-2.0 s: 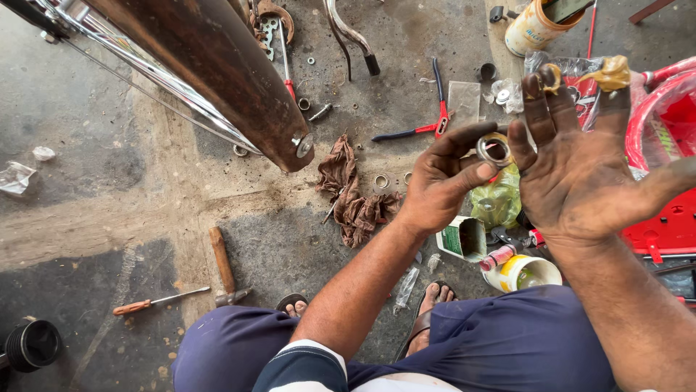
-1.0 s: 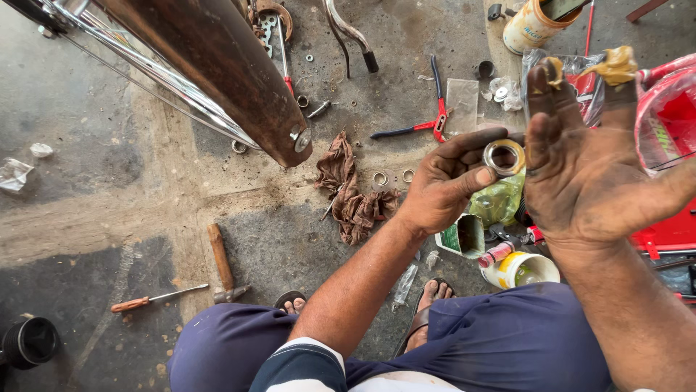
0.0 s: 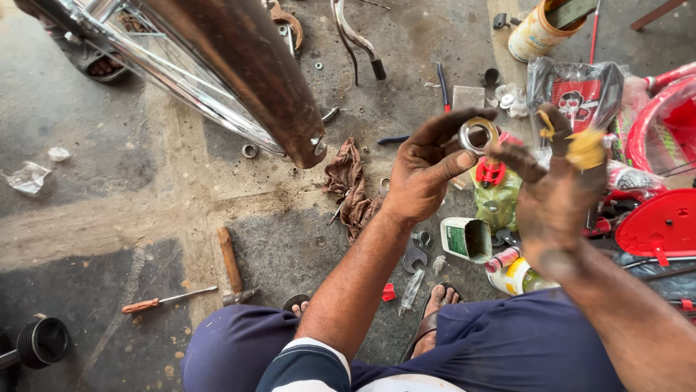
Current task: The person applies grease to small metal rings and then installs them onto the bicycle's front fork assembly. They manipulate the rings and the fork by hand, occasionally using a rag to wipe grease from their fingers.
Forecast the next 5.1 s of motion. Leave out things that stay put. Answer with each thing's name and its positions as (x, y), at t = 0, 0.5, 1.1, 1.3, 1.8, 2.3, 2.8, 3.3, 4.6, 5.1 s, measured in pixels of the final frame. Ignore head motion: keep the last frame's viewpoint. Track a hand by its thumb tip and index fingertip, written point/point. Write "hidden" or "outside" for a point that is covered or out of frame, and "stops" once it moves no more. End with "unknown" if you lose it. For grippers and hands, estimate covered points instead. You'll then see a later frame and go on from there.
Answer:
thick metal bearing ring: (477, 135) (468, 131) (470, 129) (462, 121) (470, 130) (470, 130) (472, 131) (468, 129) (390, 158) (385, 152)
thin metal bearing ring: (414, 180) (414, 180) (414, 180) (414, 180) (414, 180) (414, 180) (414, 180) (414, 180) (414, 180) (437, 154)
left hand: (472, 158)/(473, 118) (460, 150)/(456, 103) (468, 154)/(467, 112) (455, 144)/(459, 98) (466, 147)/(464, 114) (467, 154)/(464, 112) (471, 157)/(468, 112) (470, 156)/(458, 115) (385, 173)/(383, 153) (421, 186)/(420, 183)
right hand: (575, 258)/(589, 125) (502, 243)/(565, 136) (507, 240)/(559, 122) (557, 250)/(597, 127) (475, 248)/(536, 136) (482, 247)/(541, 139) (461, 246)/(510, 143) (472, 256)/(528, 162) (620, 110)/(556, 93) (646, 70)/(561, 55)

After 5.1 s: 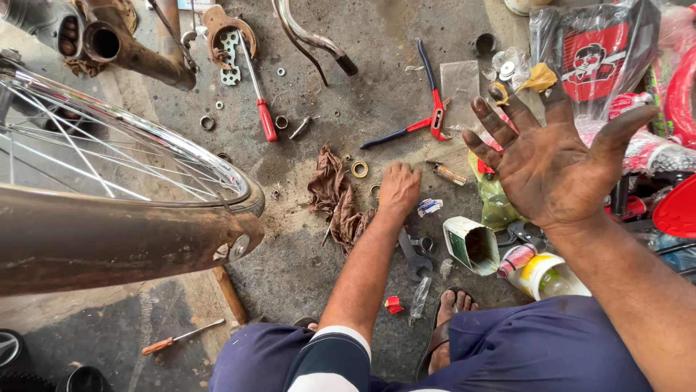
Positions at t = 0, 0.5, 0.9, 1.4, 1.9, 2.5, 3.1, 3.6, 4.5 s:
thin metal bearing ring: (415, 166) (436, 136) (467, 197) (438, 197) (425, 201) (426, 201) (426, 211) (441, 218) (417, 201)
left hand: (412, 180)/(412, 175) (426, 140)/(432, 130) (459, 206)/(464, 168) (427, 205)/(437, 166) (418, 213)/(424, 170) (418, 210)/(427, 167) (427, 225)/(414, 178) (428, 230)/(441, 177) (418, 220)/(415, 173)
right hand: (652, 122)/(538, 66) outside/(642, 80) (626, 385)/(640, 174) outside/(626, 211) outside/(573, 202) outside/(561, 222) (486, 287)/(579, 200) (467, 232)/(577, 149) (453, 265)/(516, 221)

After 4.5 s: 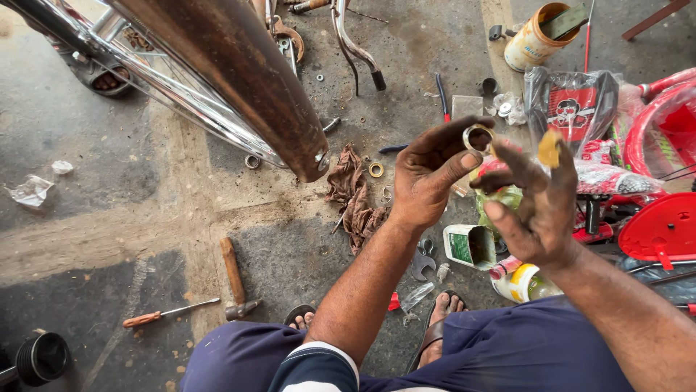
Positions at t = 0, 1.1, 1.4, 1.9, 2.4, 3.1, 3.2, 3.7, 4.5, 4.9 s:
thin metal bearing ring: (478, 139) (491, 153) (486, 145) (480, 143) (491, 158) (483, 145) (479, 142) (497, 165) (487, 147) (480, 143)
left hand: (474, 160)/(472, 127) (486, 171)/(488, 133) (481, 163)/(482, 130) (478, 167)/(471, 131) (478, 173)/(488, 138) (478, 164)/(476, 133) (476, 161)/(472, 132) (484, 175)/(496, 140) (479, 165)/(479, 133) (477, 165)/(470, 133)
right hand: (495, 206)/(560, 140) (512, 192)/(590, 113) (502, 204)/(573, 139) (513, 194)/(580, 136) (511, 186)/(590, 116) (489, 208)/(555, 143) (496, 207)/(562, 138) (517, 181)/(586, 108) (482, 206)/(550, 142) (479, 209)/(517, 155)

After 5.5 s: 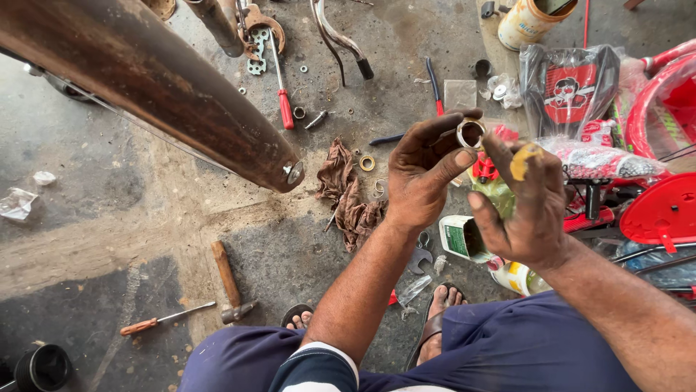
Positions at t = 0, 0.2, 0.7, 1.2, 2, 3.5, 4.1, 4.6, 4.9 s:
thin metal bearing ring: (471, 134) (472, 133) (472, 129) (406, 149) (400, 172) stops
thin metal bearing ring: (381, 186) (381, 186) (381, 186) hidden hidden (468, 134) (461, 133) (478, 155) (475, 145)
left hand: (465, 157)/(456, 125) (465, 157)/(456, 125) (467, 156)/(455, 125) (410, 158)/(402, 131) (371, 188)/(376, 184) (459, 156)/(456, 118) (458, 155)/(452, 124) (468, 178)/(477, 138) (465, 168)/(465, 131)
right hand: (471, 194)/(502, 140) (481, 202)/(522, 141) (485, 189)/(552, 141) (509, 176)/(536, 145) (490, 181)/(504, 157) (475, 219)/(541, 117) (486, 216)/(554, 133) (505, 174)/(560, 95) (477, 209)/(563, 135)

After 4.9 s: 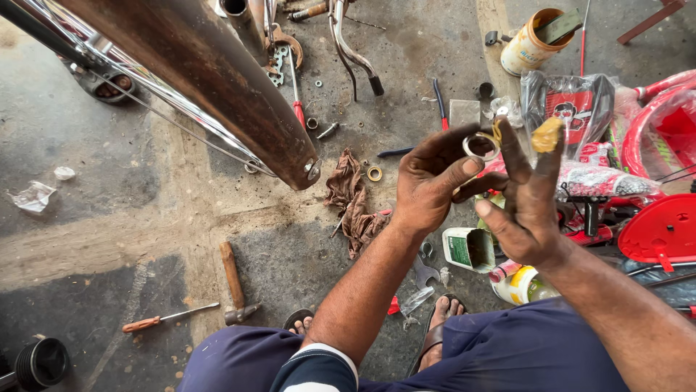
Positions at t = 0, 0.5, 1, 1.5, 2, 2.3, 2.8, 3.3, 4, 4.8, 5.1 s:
thin metal bearing ring: (481, 147) (480, 145) (494, 156) (482, 146) (485, 145) (482, 146) (485, 152) (478, 146) (498, 165) (485, 151) (484, 151)
left hand: (472, 165)/(472, 132) (475, 166)/(471, 127) (479, 175)/(487, 139) (476, 161)/(471, 128) (475, 162)/(474, 131) (478, 169)/(470, 138) (475, 168)/(473, 137) (469, 164)/(468, 135) (494, 184)/(497, 147) (481, 165)/(480, 135) (478, 167)/(477, 135)
right hand: (483, 203)/(562, 130) (486, 197)/(564, 123) (517, 172)/(567, 98) (480, 203)/(555, 148) (488, 193)/(562, 127) (513, 179)/(575, 112) (487, 201)/(573, 131) (492, 195)/(519, 138) (518, 168)/(570, 97) (487, 201)/(564, 150) (501, 194)/(536, 146)

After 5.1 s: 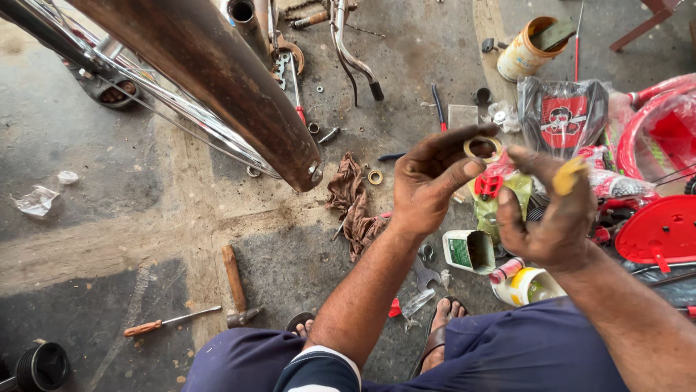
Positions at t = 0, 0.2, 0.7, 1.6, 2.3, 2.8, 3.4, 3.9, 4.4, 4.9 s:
thin metal bearing ring: (483, 149) (485, 148) (483, 145) (472, 141) (485, 150) (490, 152) (486, 154) (475, 145) (481, 145) (518, 174)
left hand: (476, 165)/(475, 133) (479, 168)/(477, 133) (480, 166)/(471, 132) (468, 157)/(459, 125) (478, 164)/(471, 135) (484, 164)/(479, 139) (479, 168)/(472, 138) (468, 157)/(461, 130) (481, 167)/(462, 124) (508, 195)/(501, 139)
right hand: (500, 192)/(535, 144) (493, 197)/(535, 140) (493, 190)/(545, 174) (494, 194)/(520, 152) (487, 228)/(516, 132) (654, 193)/(553, 119) (688, 224)/(598, 103) (470, 274)/(524, 188) outside/(660, 100) outside/(614, 94)

